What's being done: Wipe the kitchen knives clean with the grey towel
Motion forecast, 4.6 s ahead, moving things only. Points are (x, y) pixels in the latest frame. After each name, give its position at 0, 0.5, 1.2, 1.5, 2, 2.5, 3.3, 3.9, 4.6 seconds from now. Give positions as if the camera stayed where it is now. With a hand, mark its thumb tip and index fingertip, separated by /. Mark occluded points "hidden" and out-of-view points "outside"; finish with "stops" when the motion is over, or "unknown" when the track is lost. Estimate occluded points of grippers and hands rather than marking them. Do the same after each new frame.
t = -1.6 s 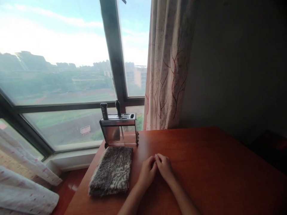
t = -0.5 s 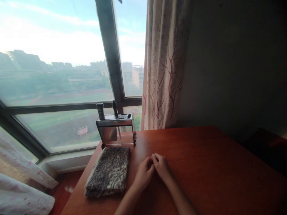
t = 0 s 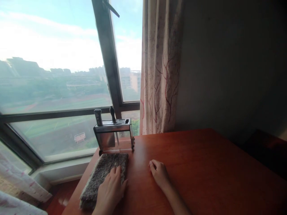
grey fluffy towel: (103, 177) (115, 174) (151, 168) (149, 169) (147, 170) (147, 171) (146, 172) (146, 172) (149, 169)
black-handled cleaver: (104, 134) (104, 134) (104, 134) (104, 134) (104, 131) (100, 113) (92, 105) (96, 111) (126, 143)
left hand: (123, 179)/(121, 169) (127, 176)/(129, 169) (105, 130)/(101, 125) (105, 115)/(98, 107) (102, 110)/(101, 111) (94, 92)/(94, 93) (75, 81)/(78, 82) (71, 91)/(75, 93) (106, 127)/(109, 131)
right hand: (150, 161)/(149, 170) (148, 166)/(143, 168) (159, 161)/(153, 161) (157, 163)/(152, 162) (156, 164)/(150, 164) (155, 164)/(150, 165) (156, 165)/(151, 165) (155, 165)/(151, 165) (159, 166)/(153, 164)

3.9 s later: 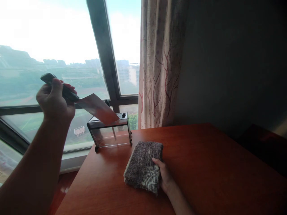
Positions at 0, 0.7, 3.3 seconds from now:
grey fluffy towel: (143, 165) (147, 163) (157, 166)
black-handled cleaver: (90, 105) (124, 137) (150, 155)
left hand: (60, 80)/(64, 83) (102, 121)/(105, 125) (127, 152)/(130, 151)
right hand: (153, 159)/(149, 158) (157, 160)/(150, 157) (168, 151)/(163, 152)

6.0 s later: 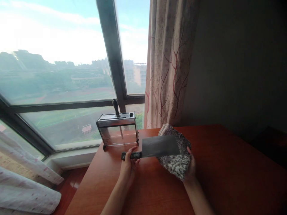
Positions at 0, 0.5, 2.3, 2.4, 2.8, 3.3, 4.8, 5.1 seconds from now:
grey fluffy towel: (175, 155) (177, 153) (160, 168) (161, 169) (173, 161) (192, 145) (184, 146) (178, 144)
black-handled cleaver: (154, 148) (157, 149) (167, 158) (167, 158) (163, 153) (157, 146) (155, 146) (154, 146)
left hand: (133, 149)/(136, 146) (138, 154)/(142, 153) (143, 155)/(144, 160) (143, 155)/(144, 158) (137, 151)/(141, 153) (138, 151)/(142, 150) stops
right hand: (187, 147)/(177, 142) (185, 147)/(179, 141) (172, 157)/(167, 153) (172, 159)/(167, 152) (185, 150)/(177, 145) (203, 149)/(195, 142) (183, 149)/(182, 146) (169, 155)/(174, 144)

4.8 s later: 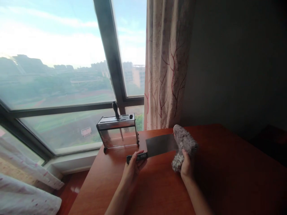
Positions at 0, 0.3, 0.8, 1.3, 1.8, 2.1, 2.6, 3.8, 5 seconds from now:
grey fluffy towel: (184, 146) (178, 144) (155, 153) (169, 148) (160, 152) (171, 146) (174, 147) (173, 146) (153, 155)
left hand: (137, 153)/(142, 151) (139, 153)/(142, 151) (142, 155)/(144, 150) (140, 154)/(144, 152) (145, 158)/(148, 154) (143, 157)/(147, 155) (141, 156)/(146, 153) (138, 153)/(141, 150) (139, 154)/(143, 151)
right hand: (184, 149)/(182, 147) (170, 156)/(174, 144) (152, 171)/(150, 151) (161, 159)/(164, 143) (156, 168)/(153, 149) (164, 157)/(166, 141) (167, 156)/(170, 142) (169, 157)/(170, 146) (151, 173)/(147, 155)

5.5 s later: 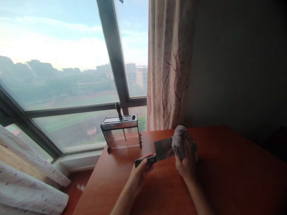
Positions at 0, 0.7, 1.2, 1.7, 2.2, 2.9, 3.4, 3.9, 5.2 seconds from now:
grey fluffy towel: (183, 143) (185, 159) (176, 158) (177, 158) (178, 153) (178, 151) (175, 148) (170, 154) (176, 152)
black-handled cleaver: (162, 150) (160, 151) (161, 144) (163, 144) (161, 143) (161, 142) (162, 142) (166, 143) (166, 143)
left hand: (147, 159)/(150, 155) (139, 154)/(144, 152) (147, 158)/(149, 151) (151, 161)/(148, 151) (150, 160)/(147, 151) (150, 160)/(148, 150) (151, 161)/(151, 151) (156, 167)/(156, 157) (150, 161)/(153, 154)
right hand: (176, 151)/(183, 140) (189, 148)/(182, 144) (187, 150)/(179, 146) (185, 152)/(179, 147) (184, 151)/(179, 145) (186, 147)/(181, 145) (182, 142)/(176, 139) (175, 148)/(171, 147) (182, 147)/(177, 143)

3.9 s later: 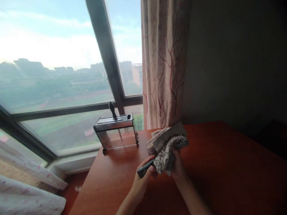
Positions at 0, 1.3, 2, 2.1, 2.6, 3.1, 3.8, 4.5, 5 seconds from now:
grey fluffy towel: (167, 152) (173, 150) (158, 159) (159, 158) (173, 149) (169, 147) (154, 158) (162, 152) (157, 156)
left hand: (153, 166)/(154, 156) (147, 161)/(150, 153) (145, 160)/(145, 147) (145, 160)/(145, 146) (144, 158)/(146, 156) (141, 150)/(143, 151) (141, 152)/(143, 146) (143, 153)/(144, 146) unknown
right hand: (172, 146)/(168, 145) (179, 144)/(174, 141) (159, 158)/(159, 150) (160, 157)/(160, 149) (179, 143)/(176, 140) (175, 144)/(172, 141) (152, 159)/(156, 149) (166, 149)/(162, 147) (158, 153)/(158, 147)

